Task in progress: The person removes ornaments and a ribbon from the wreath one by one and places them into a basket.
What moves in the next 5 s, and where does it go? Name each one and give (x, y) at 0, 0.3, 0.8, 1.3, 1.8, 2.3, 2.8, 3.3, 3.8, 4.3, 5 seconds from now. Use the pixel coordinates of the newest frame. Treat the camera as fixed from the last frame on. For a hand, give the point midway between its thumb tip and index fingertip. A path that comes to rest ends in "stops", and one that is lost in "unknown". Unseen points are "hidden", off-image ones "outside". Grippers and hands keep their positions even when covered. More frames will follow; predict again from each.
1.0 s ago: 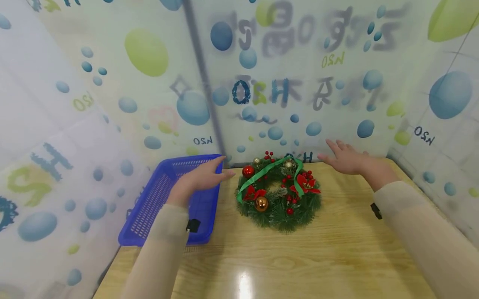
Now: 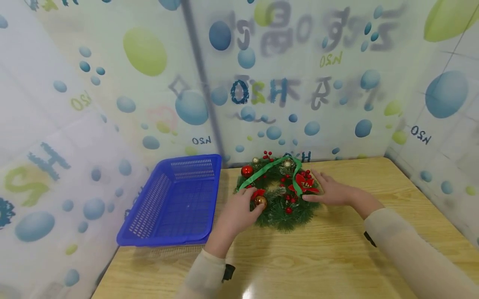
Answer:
large shiny gold bauble: (260, 203) (260, 202) (260, 204) (261, 204) (260, 203) (257, 200) (255, 195) (250, 189) (236, 183) (213, 179) (190, 186)
left hand: (256, 197) (257, 201) (258, 203) (260, 202) (260, 202) (257, 199) (255, 195) (248, 188) (236, 182) (212, 178) (188, 185)
right hand: (304, 183) (303, 186) (302, 187) (304, 191) stops

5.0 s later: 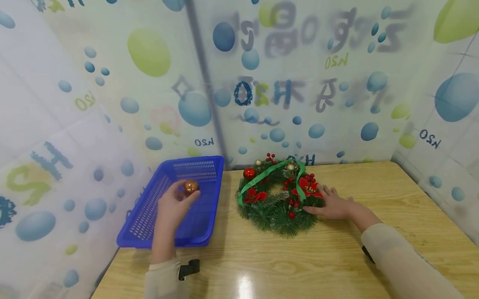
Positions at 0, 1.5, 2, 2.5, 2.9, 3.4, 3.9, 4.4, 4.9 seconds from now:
large shiny gold bauble: (191, 188) (205, 213) stops
left hand: (189, 187) (190, 191) (219, 184) (281, 186) (290, 195) (288, 201) (289, 206) stops

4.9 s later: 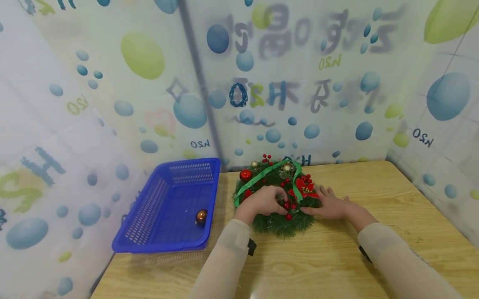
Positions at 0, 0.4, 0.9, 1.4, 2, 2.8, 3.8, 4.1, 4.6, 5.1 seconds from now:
small dark red bauble: (287, 203) (286, 204) (285, 200) (280, 190) (283, 182) (277, 177) (260, 180) (251, 181) (233, 180) (205, 181)
left hand: (284, 209) (285, 210) (283, 202) (278, 192) (282, 184) (277, 178) (258, 181) (251, 181) (233, 180) (204, 181)

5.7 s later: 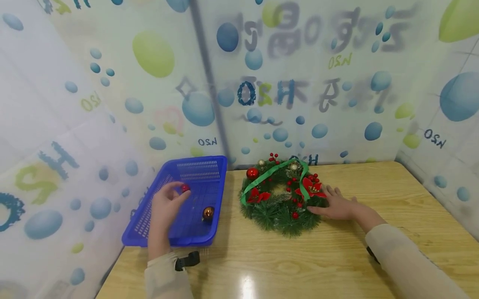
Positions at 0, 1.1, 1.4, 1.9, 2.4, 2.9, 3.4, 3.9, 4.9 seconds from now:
small dark red bauble: (185, 189) (189, 204) stops
left hand: (183, 188) (186, 192) (193, 187) (226, 163) (242, 161) (245, 164) (248, 169) stops

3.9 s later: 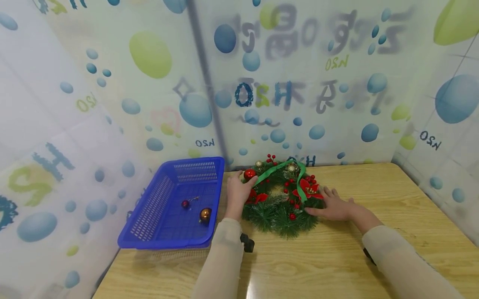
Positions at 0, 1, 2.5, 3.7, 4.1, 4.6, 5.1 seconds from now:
large shiny red bauble: (250, 174) (248, 170) (239, 148) (186, 156) (177, 170) (178, 176) (178, 177)
left hand: (245, 173) (245, 170) (235, 147) (181, 155) (173, 169) (173, 177) (173, 178)

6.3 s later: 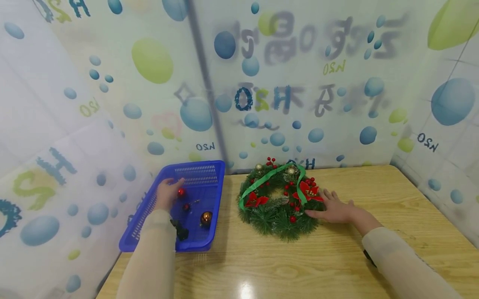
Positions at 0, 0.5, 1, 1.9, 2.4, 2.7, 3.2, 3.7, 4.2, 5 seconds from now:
left hand: (173, 180) (174, 176) (192, 151) (248, 157) (253, 162) (255, 165) stops

